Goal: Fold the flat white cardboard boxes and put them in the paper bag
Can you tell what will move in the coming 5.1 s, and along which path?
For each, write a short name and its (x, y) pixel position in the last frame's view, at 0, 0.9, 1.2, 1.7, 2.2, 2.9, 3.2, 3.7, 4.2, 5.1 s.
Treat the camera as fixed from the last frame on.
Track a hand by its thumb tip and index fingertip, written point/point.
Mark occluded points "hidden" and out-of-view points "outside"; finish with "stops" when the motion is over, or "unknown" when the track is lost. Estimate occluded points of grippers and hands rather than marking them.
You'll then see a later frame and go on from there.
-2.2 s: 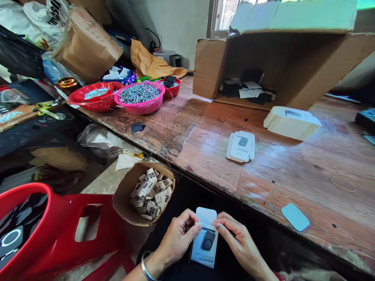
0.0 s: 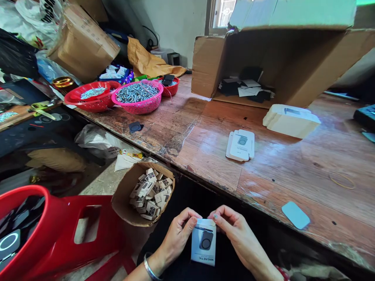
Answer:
white cardboard box: (204, 242) (205, 243) (205, 244) (176, 201) (149, 175) hidden hidden hidden hidden hidden
white cardboard box: (241, 144) (241, 144) (241, 144) (241, 144) (241, 144) (202, 216) (199, 229) (196, 219) (200, 227) (202, 252)
left hand: (198, 216)/(201, 223) (199, 219)/(204, 223) (204, 231)/(205, 228) (168, 188)/(168, 189) (154, 178)/(152, 179) (190, 189)/(215, 210) (205, 208)/(217, 228) (192, 195)/(198, 205) (197, 221)/(187, 201) (198, 232)/(195, 237)
right hand: (211, 213)/(215, 223) (214, 231)/(212, 227) (213, 232)/(211, 231) (219, 202)/(212, 192) (243, 155)/(238, 157) (211, 210)/(208, 196) (204, 216)/(211, 221) (200, 213)/(198, 216) (210, 213)/(209, 209) (208, 228)/(208, 243)

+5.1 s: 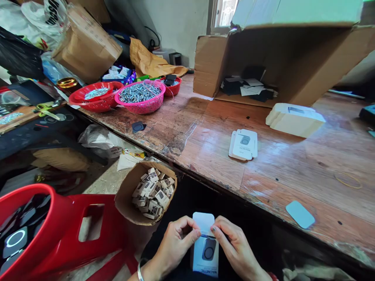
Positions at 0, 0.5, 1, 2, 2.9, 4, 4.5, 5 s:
white cardboard box: (206, 250) (205, 249) (207, 250) (205, 253) (146, 184) hidden hidden hidden
white cardboard box: (244, 144) (244, 144) (244, 144) (244, 144) (244, 144) (203, 221) (201, 217) (205, 230)
left hand: (202, 230)/(198, 236) (201, 229)/(203, 222) (203, 226)/(205, 228) (205, 240)/(207, 233) (155, 180)/(151, 177) (202, 199)/(221, 220) (199, 197)/(204, 205) (201, 219)/(191, 202)
right hand: (212, 227)/(211, 241) (211, 229)/(208, 230) (207, 224)/(206, 232) (211, 236)/(211, 243) (243, 158)/(241, 151) (212, 211)/(212, 207) (204, 212)/(201, 216) (213, 212)/(214, 206)

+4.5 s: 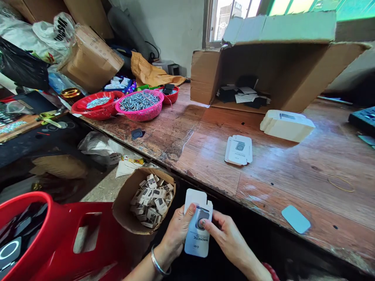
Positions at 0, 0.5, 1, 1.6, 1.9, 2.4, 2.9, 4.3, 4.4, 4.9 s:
white cardboard box: (198, 224) (202, 238) (202, 254) (203, 258) (204, 258) (205, 259) (204, 262) hidden hidden hidden
white cardboard box: (239, 150) (239, 150) (239, 150) (239, 150) (239, 150) (239, 150) (239, 150) (196, 209) (199, 215) (200, 231)
left hand: (196, 202)/(201, 211) (198, 225)/(189, 208) (197, 245)/(195, 234) (198, 238)/(194, 220) (202, 246)/(198, 225) (201, 248)/(197, 222) (201, 248)/(201, 243) (181, 185)/(212, 201) (183, 190)/(211, 205) (203, 209)/(210, 229)
right hand: (201, 218)/(198, 223) (210, 218)/(211, 212) (208, 230)/(210, 246) (207, 238)/(206, 241) (204, 234)/(201, 236) (209, 233)/(204, 237) (209, 244)/(207, 246) (204, 248)/(196, 237) (205, 233)/(201, 216) (207, 222)/(213, 229)

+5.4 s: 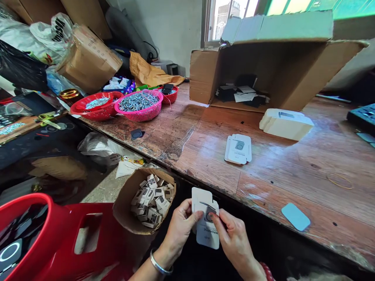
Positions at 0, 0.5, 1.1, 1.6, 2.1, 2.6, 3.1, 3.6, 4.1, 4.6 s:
white cardboard box: (206, 218) (204, 242) (206, 256) (207, 259) (208, 260) (207, 261) (205, 263) (161, 200) hidden hidden
white cardboard box: (238, 149) (238, 149) (238, 149) (238, 149) (238, 149) (238, 149) (238, 149) (238, 149) (239, 148) (199, 212)
left hand: (207, 214)/(204, 206) (199, 235)/(192, 214) (201, 238)/(198, 238) (205, 241)/(203, 233) (205, 233)/(205, 239) (202, 233)/(206, 239) (203, 248)/(200, 247) (156, 190)/(152, 189) (178, 193)/(179, 196) (189, 189)/(213, 207)
right hand: (210, 214)/(214, 231) (212, 224)/(209, 218) (213, 224)/(206, 213) (208, 238)/(210, 243) (204, 234)/(207, 238) (206, 235)/(206, 245) (208, 246)/(208, 248) (219, 194)/(214, 189) (240, 158)/(237, 161) (206, 232)/(199, 217)

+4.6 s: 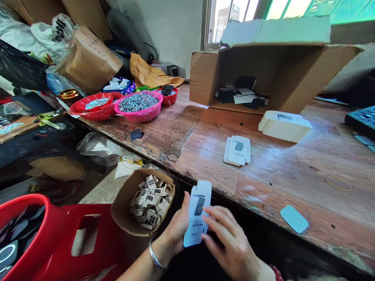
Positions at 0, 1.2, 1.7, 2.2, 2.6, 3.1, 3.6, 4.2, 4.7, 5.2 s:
white cardboard box: (197, 214) (198, 230) (201, 243) (204, 253) (205, 259) (206, 259) (203, 259) (158, 202) hidden hidden
white cardboard box: (238, 150) (238, 150) (238, 150) (238, 150) (238, 150) (238, 150) (238, 150) (238, 150) (237, 148) (195, 218)
left hand: (188, 191)/(212, 208) (200, 224)/(195, 214) (201, 238)/(195, 225) (204, 239)/(194, 221) (205, 244)/(194, 219) (206, 248)/(196, 222) (204, 245)/(201, 237) (155, 192)/(150, 191) (177, 193)/(182, 198) (184, 195)/(210, 208)
right hand: (205, 234)/(198, 219) (204, 226)/(202, 222) (210, 226)/(208, 225) (208, 225)/(205, 222) (206, 236)/(206, 238) (209, 234)/(206, 240) (208, 240)/(206, 238) (225, 184)/(219, 176) (240, 162)/(234, 159) (203, 218)/(201, 203)

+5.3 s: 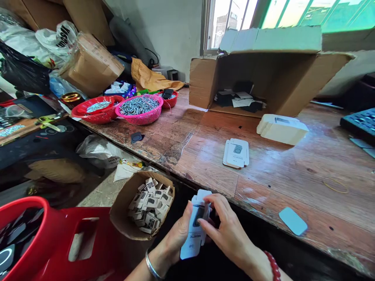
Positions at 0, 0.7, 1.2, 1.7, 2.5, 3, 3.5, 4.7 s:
white cardboard box: (196, 224) (199, 227) (201, 244) (204, 254) (207, 263) (208, 268) (208, 267) (191, 241)
left hand: (190, 202)/(212, 215) (200, 214)/(204, 218) (198, 240)/(187, 213) (199, 252)/(196, 229) (200, 241)/(197, 220) (204, 248)/(207, 244) (204, 236)/(207, 244) (181, 215)/(178, 219)
right hand: (205, 217)/(202, 201) (202, 222)/(202, 236) (209, 225)/(208, 220) (209, 233)/(207, 235) (210, 237)/(206, 239) (207, 237)/(207, 247) (206, 236)/(210, 246) (207, 230)/(201, 217)

